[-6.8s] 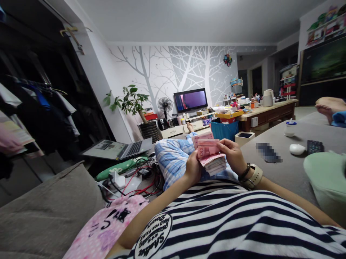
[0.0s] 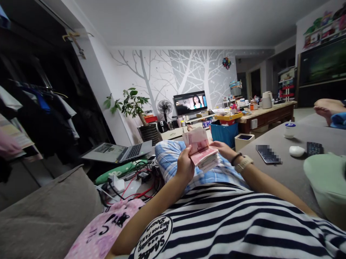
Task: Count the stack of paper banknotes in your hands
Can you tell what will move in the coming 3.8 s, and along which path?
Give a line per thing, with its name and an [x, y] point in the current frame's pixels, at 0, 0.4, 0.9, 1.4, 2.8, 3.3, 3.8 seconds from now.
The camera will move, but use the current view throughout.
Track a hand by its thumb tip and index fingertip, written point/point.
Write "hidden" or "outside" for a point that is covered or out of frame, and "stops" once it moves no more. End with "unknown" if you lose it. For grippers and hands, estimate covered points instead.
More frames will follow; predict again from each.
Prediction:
stack of pink banknotes: [202, 150] [208, 155] stops
left hand: [192, 144]/[197, 143] [200, 149]/[204, 150] [204, 150]/[206, 155] [200, 151]/[205, 150] [203, 154]/[206, 149] [203, 153]/[206, 154] [200, 150]/[203, 151]
right hand: [211, 139]/[211, 144] [218, 140]/[219, 147] [213, 145]/[219, 152] [212, 146]/[217, 152] [215, 144]/[219, 151] [215, 144]/[220, 147] [215, 144]/[221, 150]

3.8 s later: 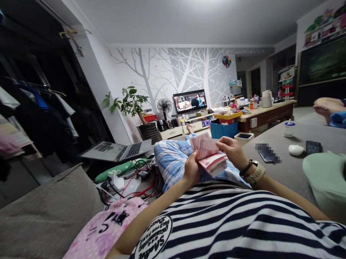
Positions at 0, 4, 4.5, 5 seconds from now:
left hand: [199, 148]/[202, 149] [199, 151]/[202, 154] [201, 155]/[200, 156] [200, 148]/[203, 152]

